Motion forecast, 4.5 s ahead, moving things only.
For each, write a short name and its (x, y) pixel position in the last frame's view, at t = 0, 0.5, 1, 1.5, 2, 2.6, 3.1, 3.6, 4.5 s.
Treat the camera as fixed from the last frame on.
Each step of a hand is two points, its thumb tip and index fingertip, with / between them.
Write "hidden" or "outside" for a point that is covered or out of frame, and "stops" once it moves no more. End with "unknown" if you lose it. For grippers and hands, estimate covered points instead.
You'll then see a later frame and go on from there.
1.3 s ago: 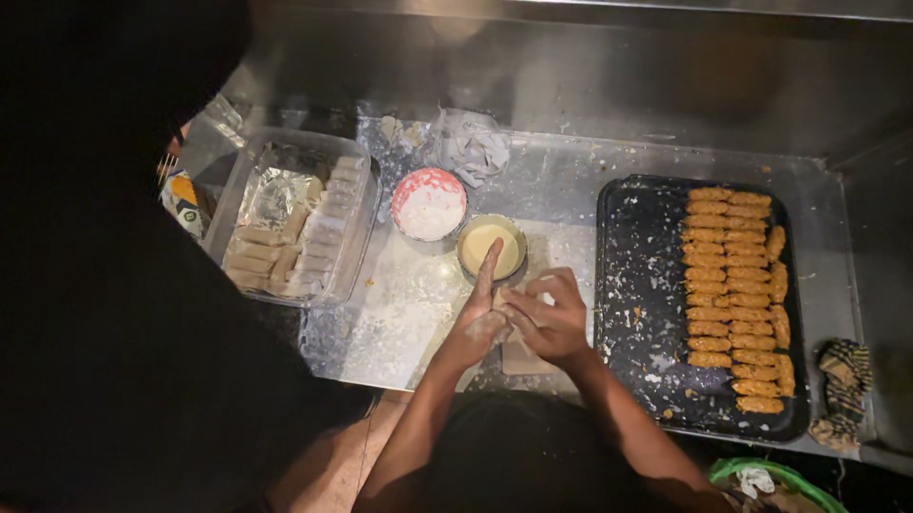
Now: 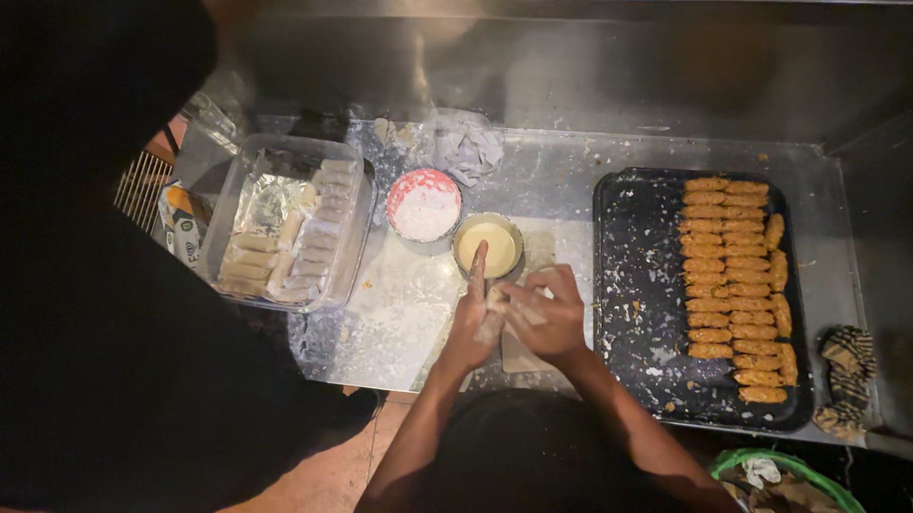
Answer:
pale spring roll: (496, 299) (504, 307) (534, 336) (462, 263) (488, 284) (488, 295) (496, 296) (500, 283) (497, 291)
left hand: (503, 311)/(475, 243) (505, 320)/(479, 247) (523, 343)/(539, 303) (479, 278)/(482, 266) (508, 290)/(499, 291) (513, 307)/(506, 291) (516, 308)/(515, 289) (518, 295)/(517, 287) (520, 301)/(520, 292)
right hand: (503, 306)/(505, 287) (507, 299)/(506, 286) (513, 329)/(505, 298) (502, 246)/(519, 228) (516, 295)/(507, 266) (513, 320)/(503, 291) (509, 314)/(506, 290) (530, 301)/(526, 276) (539, 299)/(536, 267)

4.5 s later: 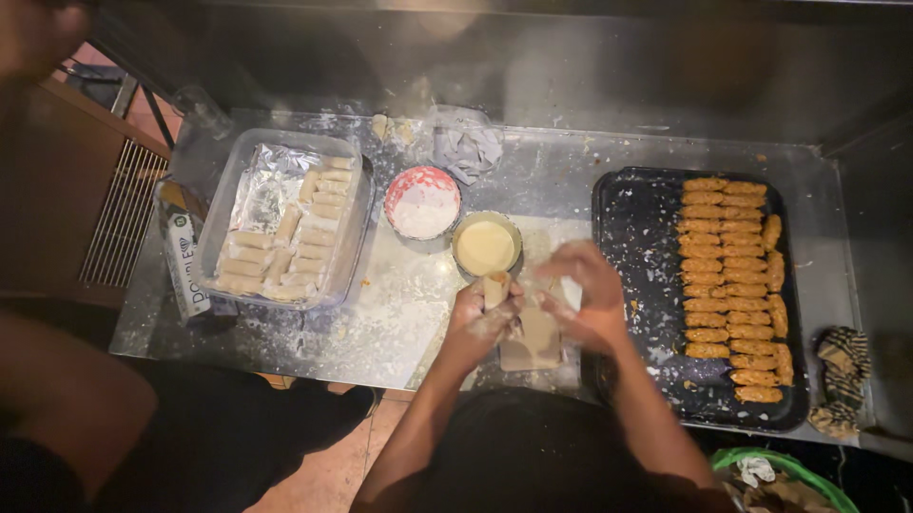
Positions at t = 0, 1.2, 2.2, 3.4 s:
pale spring roll: (495, 292) (497, 293) (496, 294) (472, 277)
left hand: (518, 303)/(518, 293) (509, 303)/(519, 288) (517, 301)/(516, 279) (485, 295)/(488, 254)
right hand: (539, 302)/(535, 270) (525, 324)/(513, 288) (513, 326)/(504, 285) (505, 268)/(495, 248)

